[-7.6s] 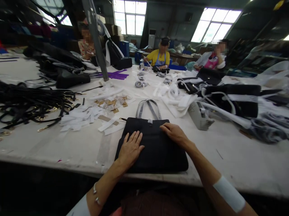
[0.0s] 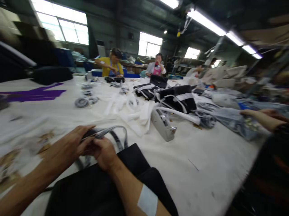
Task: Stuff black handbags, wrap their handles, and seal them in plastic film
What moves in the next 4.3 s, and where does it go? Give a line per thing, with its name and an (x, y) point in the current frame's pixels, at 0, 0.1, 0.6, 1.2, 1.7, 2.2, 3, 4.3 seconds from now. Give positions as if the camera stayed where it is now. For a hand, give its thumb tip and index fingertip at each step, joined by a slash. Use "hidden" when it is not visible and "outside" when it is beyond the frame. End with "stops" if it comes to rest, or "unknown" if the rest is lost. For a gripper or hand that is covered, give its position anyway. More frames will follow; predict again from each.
black handbag: (108, 192) (109, 201) (108, 209) (109, 211) (108, 215) (104, 214) (107, 215) (107, 201)
brown and white cardboard strip: outside outside outside outside outside outside outside (87, 143)
right hand: (93, 140)/(88, 139) (91, 143)/(88, 141) (83, 149)/(82, 150) (97, 138)/(94, 141) (101, 135)/(96, 133) (106, 133)/(102, 133) (106, 133)/(107, 138) (99, 135)/(101, 134)

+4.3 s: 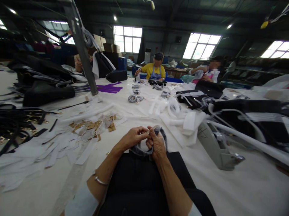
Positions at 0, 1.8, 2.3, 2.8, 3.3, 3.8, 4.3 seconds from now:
black handbag: (151, 189) (174, 167) (177, 167) (162, 170) (147, 184) (149, 176) (160, 169)
brown and white cardboard strip: (145, 132) (165, 138) (162, 134) (159, 130) (144, 135) (147, 139) (151, 138)
right hand: (152, 129)/(150, 128) (156, 126)/(151, 128) (153, 129)/(150, 125) (154, 131)/(150, 131) (142, 137)/(140, 136) (147, 135)/(144, 133) (151, 132)/(144, 134)

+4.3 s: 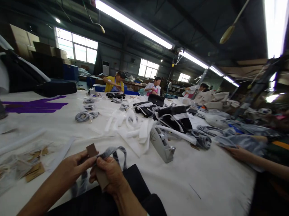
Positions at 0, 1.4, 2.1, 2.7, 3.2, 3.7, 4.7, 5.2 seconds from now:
black handbag: (113, 201) outside outside outside (112, 202) outside outside outside
brown and white cardboard strip: (98, 167) (93, 148) (104, 150) (91, 153) (94, 155) (102, 167) (92, 166) (93, 166)
left hand: (96, 154)/(95, 149) (97, 156)/(99, 156) (101, 160)/(104, 155) (98, 156)/(99, 157) (99, 157)/(98, 155) (96, 162)/(104, 161) (91, 162)/(91, 162) (91, 166)/(92, 169)
right hand: (100, 158)/(93, 163) (101, 159)/(100, 155) (106, 153)/(105, 155) (100, 159)/(102, 158) (101, 156)/(101, 155) unknown

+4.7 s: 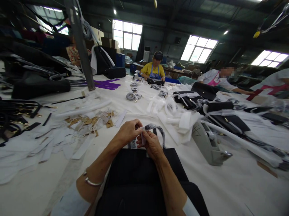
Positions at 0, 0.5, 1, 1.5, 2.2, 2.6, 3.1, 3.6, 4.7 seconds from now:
black handbag: (147, 183) (147, 183) (146, 179) (149, 176) (149, 174) (153, 176) (157, 176) (156, 179) (144, 193)
brown and white cardboard strip: (142, 133) (144, 132) (139, 125) (145, 125) (148, 127) (148, 128) stops
left hand: (142, 129)/(142, 129) (143, 132)/(143, 134) (140, 123)/(138, 126) (147, 124)/(144, 127) (147, 125)/(143, 127) (147, 126)/(143, 127) (148, 126)/(143, 127) (149, 125)/(145, 127) (152, 129)/(152, 130)
right hand: (144, 131)/(142, 134) (143, 133)/(141, 138) (147, 130)/(146, 127) (152, 127)/(150, 125) (156, 135)/(155, 132) (226, 142)/(227, 145) (225, 147)/(225, 147) (231, 159)/(233, 164) (151, 131)/(152, 135)

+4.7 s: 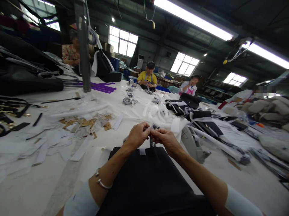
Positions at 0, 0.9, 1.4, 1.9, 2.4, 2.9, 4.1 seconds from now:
black handbag: (147, 183) (148, 186) (146, 182) (145, 192) (146, 199) (147, 199) (142, 196)
left hand: (152, 130)/(152, 131) (152, 128)/(154, 125) (142, 120)/(137, 110) (128, 108)/(127, 103) (119, 180)/(124, 169) (113, 184)/(110, 177) (137, 191)/(138, 170)
right hand: (152, 131)/(152, 135) (150, 132)/(150, 128) (154, 130)/(156, 133) outside/(206, 215) (193, 204)/(189, 195) (180, 181)/(178, 172) (146, 187)/(145, 164)

